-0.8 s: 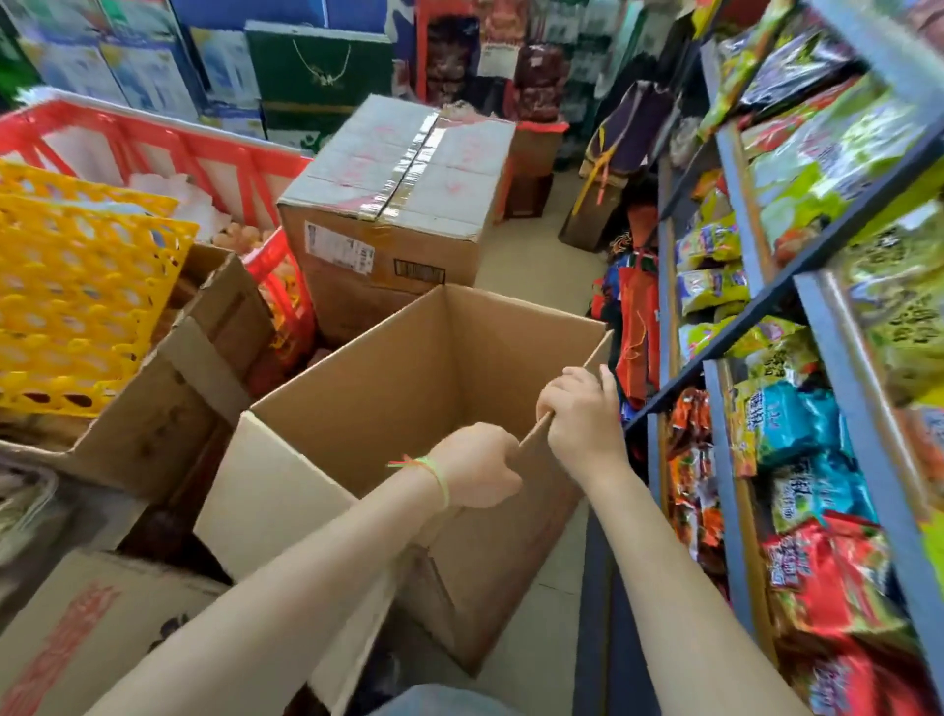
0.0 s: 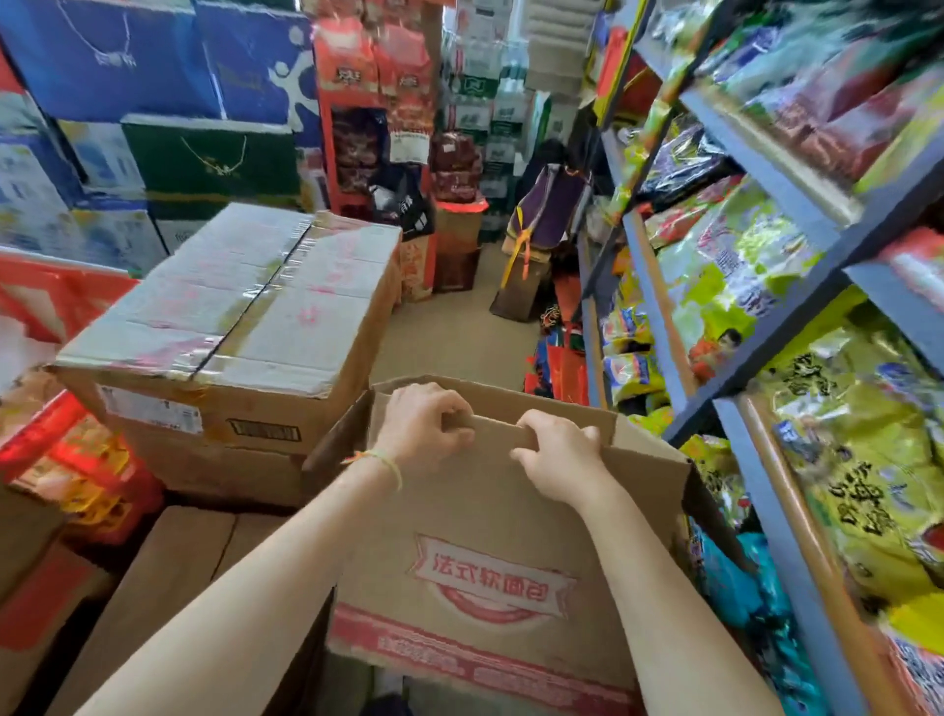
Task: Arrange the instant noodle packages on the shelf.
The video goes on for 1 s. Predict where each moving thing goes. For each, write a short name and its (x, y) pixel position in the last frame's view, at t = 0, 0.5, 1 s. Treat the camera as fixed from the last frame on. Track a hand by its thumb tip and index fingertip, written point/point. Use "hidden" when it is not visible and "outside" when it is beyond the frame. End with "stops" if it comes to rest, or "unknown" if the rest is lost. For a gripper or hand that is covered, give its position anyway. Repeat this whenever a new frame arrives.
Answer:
open cardboard box with red print: (501, 531) (502, 315) (510, 189)
left hand: (475, 426)/(469, 416) (491, 286)/(492, 276) (490, 196)/(490, 194)
right hand: (513, 441)/(514, 434) (530, 280)/(532, 277) (548, 219)/(560, 229)

